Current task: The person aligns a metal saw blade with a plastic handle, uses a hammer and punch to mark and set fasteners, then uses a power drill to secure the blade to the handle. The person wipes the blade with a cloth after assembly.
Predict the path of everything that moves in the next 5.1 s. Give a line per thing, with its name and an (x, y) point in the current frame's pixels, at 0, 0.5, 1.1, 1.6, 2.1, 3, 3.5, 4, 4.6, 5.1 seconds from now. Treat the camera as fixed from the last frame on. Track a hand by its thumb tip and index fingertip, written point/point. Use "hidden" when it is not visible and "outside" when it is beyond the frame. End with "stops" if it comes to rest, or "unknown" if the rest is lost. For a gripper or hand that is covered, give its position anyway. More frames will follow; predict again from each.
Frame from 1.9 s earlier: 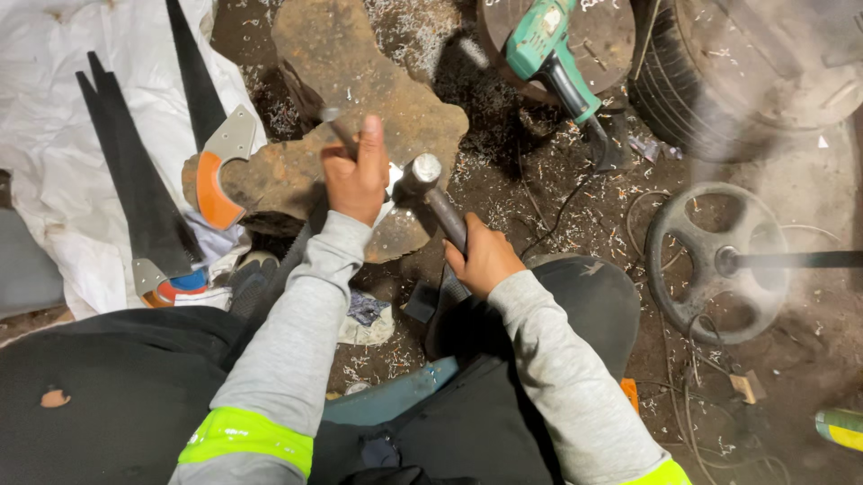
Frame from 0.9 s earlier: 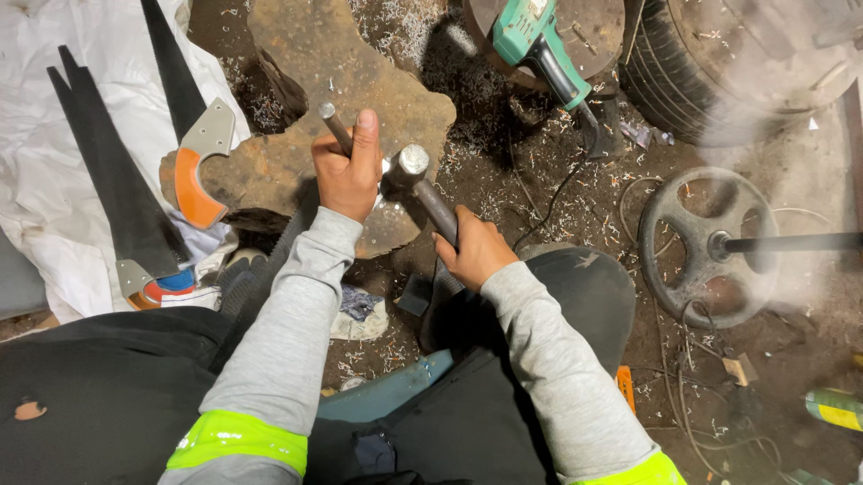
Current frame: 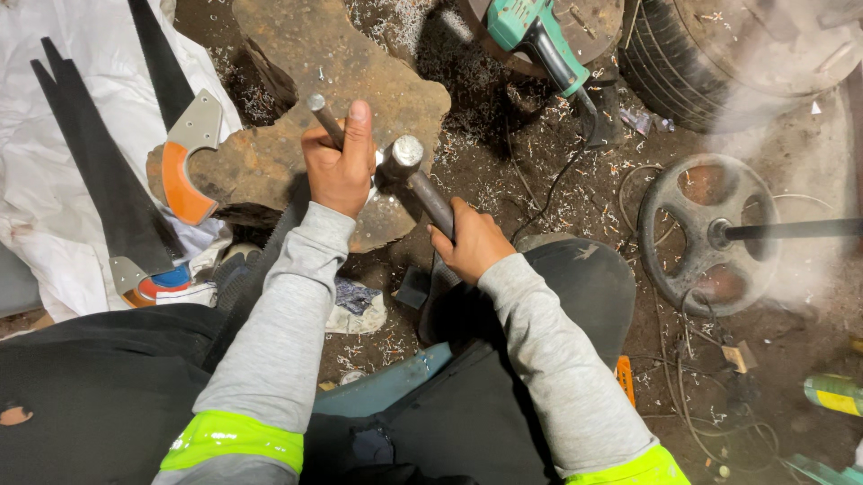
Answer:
small sledge hammer: (419, 183) (420, 184) (421, 182) (505, 121) hidden (438, 220) (390, 182) (394, 178) (475, 153) (393, 161)
metal punch rod: (332, 127) (333, 126) (361, 138) (390, 153) (393, 158) (296, 115) (258, 97) (212, 348) (282, 250) (295, 234)
shiny steel saw blade: (267, 259) (267, 259) (267, 259) (267, 259) (267, 259) (267, 259) (267, 259) (270, 262) (297, 270) (296, 267)
left hand: (357, 107)/(364, 162) (361, 108)/(365, 163) (386, 122)/(387, 167) (410, 137)/(396, 165) (412, 150)/(405, 179) (318, 88)/(325, 142) (287, 95)/(297, 140) (313, 297)/(278, 244) (301, 252)/(295, 251) (314, 233)/(305, 244)
right hand: (432, 229)/(449, 214) (431, 232)/(449, 213) (428, 228)/(449, 218) (494, 208)/(517, 182) (596, 166)/(575, 152) (432, 259)/(443, 274) (395, 217)/(417, 207) (395, 212)/(414, 208) (456, 188)/(456, 202) (393, 203)/(417, 193)

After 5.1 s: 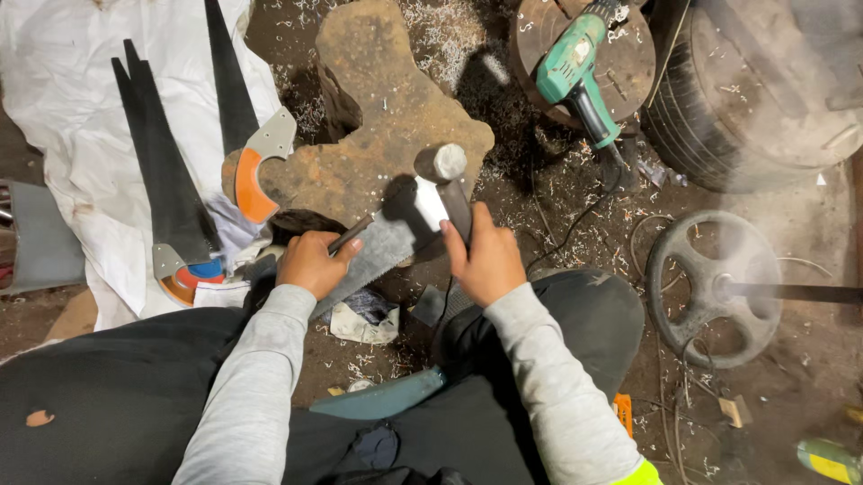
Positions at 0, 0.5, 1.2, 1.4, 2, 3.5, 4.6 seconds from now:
small sledge hammer: (450, 190) (442, 194) (542, 188) (523, 195) (472, 212) (441, 181) (441, 181)
metal punch rod: (340, 242) (341, 244) (340, 262) (329, 263) (327, 265) (370, 241) (328, 316)
shiny steel saw blade: (345, 275) (338, 281) (351, 244) (340, 240) (337, 235) (468, 251) hidden
orange and grey saw handle: (256, 159) (256, 159) (256, 159) (256, 159) (256, 159) (256, 159) (262, 194)
left hand: (359, 244)/(346, 253) (359, 244)/(348, 251) (360, 262)/(408, 214) (353, 254)/(399, 222) (356, 254)/(399, 223) (386, 255)/(386, 255) (264, 196)/(243, 152)
right hand: (443, 227)/(464, 220) (440, 218)/(462, 206) (523, 213)/(516, 228) (514, 221)/(510, 239) (463, 236)/(483, 235) (508, 226)/(498, 201) outside

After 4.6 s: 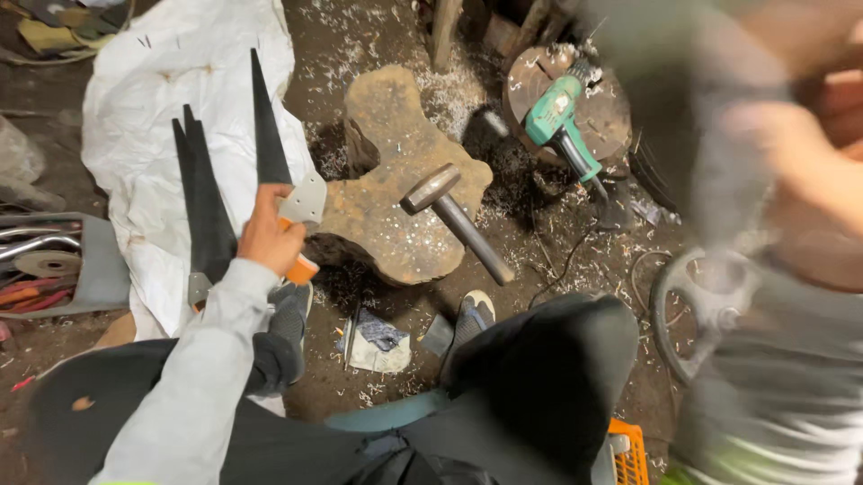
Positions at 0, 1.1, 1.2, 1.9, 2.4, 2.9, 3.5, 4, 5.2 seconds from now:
shiny steel saw blade: hidden (524, 383) (534, 387) (559, 399) (575, 401) (581, 405) (577, 406) (576, 407) (537, 389)
orange and grey saw handle: (298, 222) (315, 373) (312, 376) (366, 430) (381, 435) (382, 435) (383, 428) (380, 431) (370, 412)
left hand: (299, 224)/(285, 187) (330, 349)/(351, 304) (337, 361)/(355, 312) (387, 431)/(420, 379) (392, 435)/(423, 380) (387, 434)/(418, 380) (393, 434)/(417, 377) (391, 434)/(414, 380) (383, 415)/(405, 363)
right hand: (747, 93)/(751, 89) (439, 363)/(492, 364) (445, 367)/(499, 366) (454, 398)/(517, 391) (482, 387)/(541, 388) (480, 386)/(548, 394) (467, 389)/(526, 391) (464, 386)/(530, 391) (442, 381)/(492, 376)

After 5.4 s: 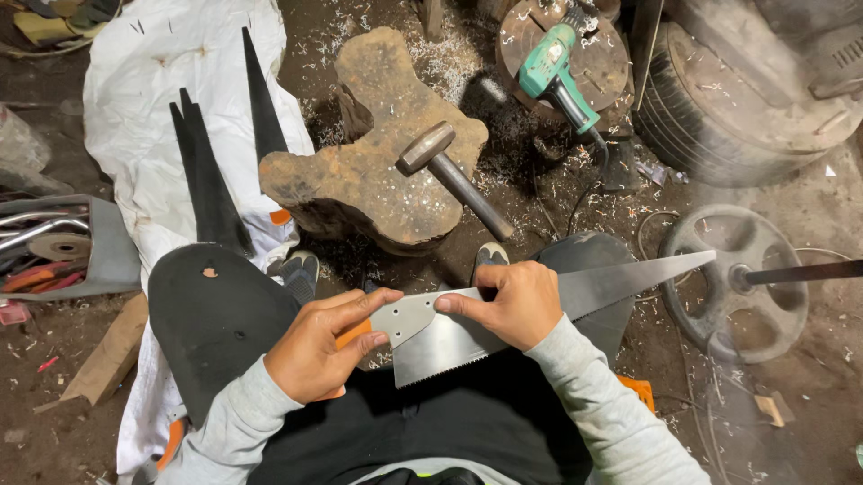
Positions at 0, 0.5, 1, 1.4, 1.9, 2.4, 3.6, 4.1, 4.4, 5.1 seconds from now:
shiny steel saw blade: (533, 309) (563, 294) (578, 284) (587, 279) (586, 274) (595, 265) (501, 157) (245, 113) (253, 123) (279, 119)
orange and grey saw handle: (371, 329) (367, 329) (361, 324) (360, 326) (360, 323) (359, 324) (315, 327) (264, 259) (270, 258) (277, 257)
left hand: (385, 337)/(404, 291) (376, 344)/(391, 290) (373, 339)/(387, 278) (373, 340)/(384, 279) (373, 340)/(382, 275) (378, 342)/(381, 276) (352, 293)/(370, 287) (249, 216)/(263, 202) (255, 220)/(267, 211) (271, 222)/(289, 221)
right hand: (442, 307)/(489, 302) (454, 302)/(511, 299) (453, 287)/(517, 281) (454, 288)/(516, 277) (452, 284)/(513, 274) (452, 285)/(513, 272) (569, 121)/(568, 134) (432, 308)/(433, 305) (422, 331)/(419, 328) (382, 331)/(384, 323)

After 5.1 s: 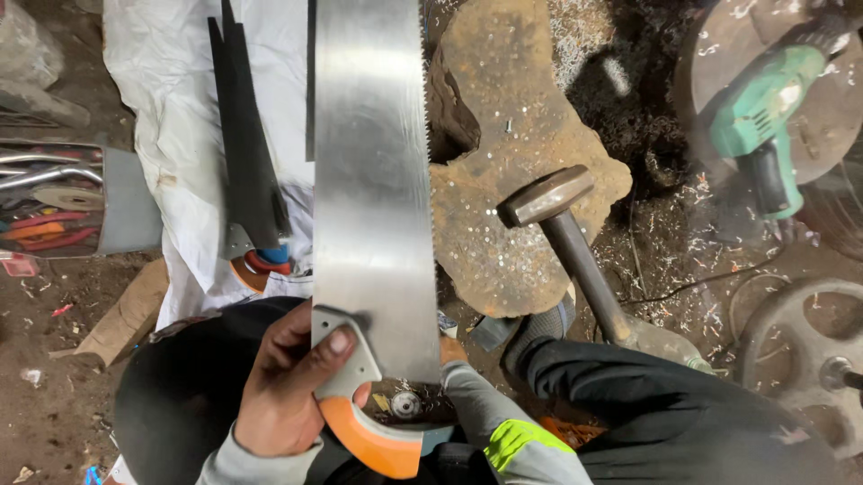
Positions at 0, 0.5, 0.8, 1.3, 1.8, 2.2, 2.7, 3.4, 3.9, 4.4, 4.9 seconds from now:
shiny steel saw blade: (372, 155) (441, 194) (548, 213) (569, 224) (566, 229) (607, 228) (464, 187) (573, 189) (583, 200) (661, 231) (633, 245)
orange and grey saw handle: (345, 393) (375, 415) (423, 450) (427, 450) (426, 446) (442, 442) (404, 402) (394, 406) (395, 402) (409, 370) (412, 363)
green power drill: (766, 108) (766, 108) (766, 108) (766, 108) (766, 108) (766, 108) (758, 109) outside outside outside outside
small screw: hidden (481, 354) (462, 452) (455, 430) (460, 417) (459, 379) (398, 334) hidden hidden hidden hidden
left hand: (341, 332)/(364, 321) (408, 364)/(400, 348) (450, 403)/(461, 391) (463, 397)/(465, 389) (462, 395)/(473, 379) (475, 403)/(473, 396) (426, 341)/(428, 347) (437, 359)/(430, 348) (447, 357)/(418, 358) (443, 370)/(424, 363) (438, 367)/(430, 358)
right hand: (412, 337)/(415, 326) (487, 364)/(491, 353) (471, 448)/(482, 449) (460, 429)/(473, 436) (469, 429)/(472, 421) (586, 327)/(604, 313) (724, 174)/(792, 140) outside outside outside outside

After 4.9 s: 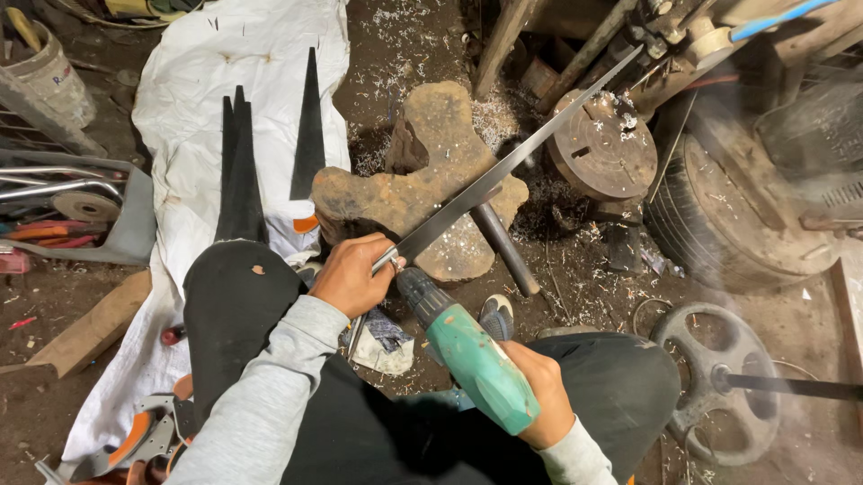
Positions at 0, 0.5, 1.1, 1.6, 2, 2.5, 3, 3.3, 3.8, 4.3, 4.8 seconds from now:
shiny steel saw blade: (502, 167) (499, 172) (496, 169) (497, 181) (495, 172) (486, 181) (480, 177) (470, 180) (460, 172) (456, 168) (468, 163)
orange and grey saw handle: (382, 261) (378, 266) (378, 267) (378, 271) (377, 271) (376, 270) (374, 272) stops
green power drill: (472, 354) (471, 358) (468, 358) (464, 364) (461, 364) (459, 365) (461, 360) (458, 360) (462, 346) (456, 348) (452, 358)
left hand: (399, 262)/(394, 260) (392, 265)/(390, 262) (391, 269)/(387, 266) (389, 272)/(386, 268) (391, 273)/(385, 270) (386, 273)/(380, 273) (383, 274)/(374, 273) (377, 276)/(372, 271) stops
right hand: (481, 383)/(480, 349) (476, 382)/(478, 363) (476, 381)/(476, 361) (477, 382)/(482, 349) (474, 382)/(475, 349) (476, 380)/(479, 345) (490, 366)/(495, 345) (483, 371)/(485, 343) (446, 379)/(450, 363) (438, 381)/(441, 361) (466, 370)/(472, 350)

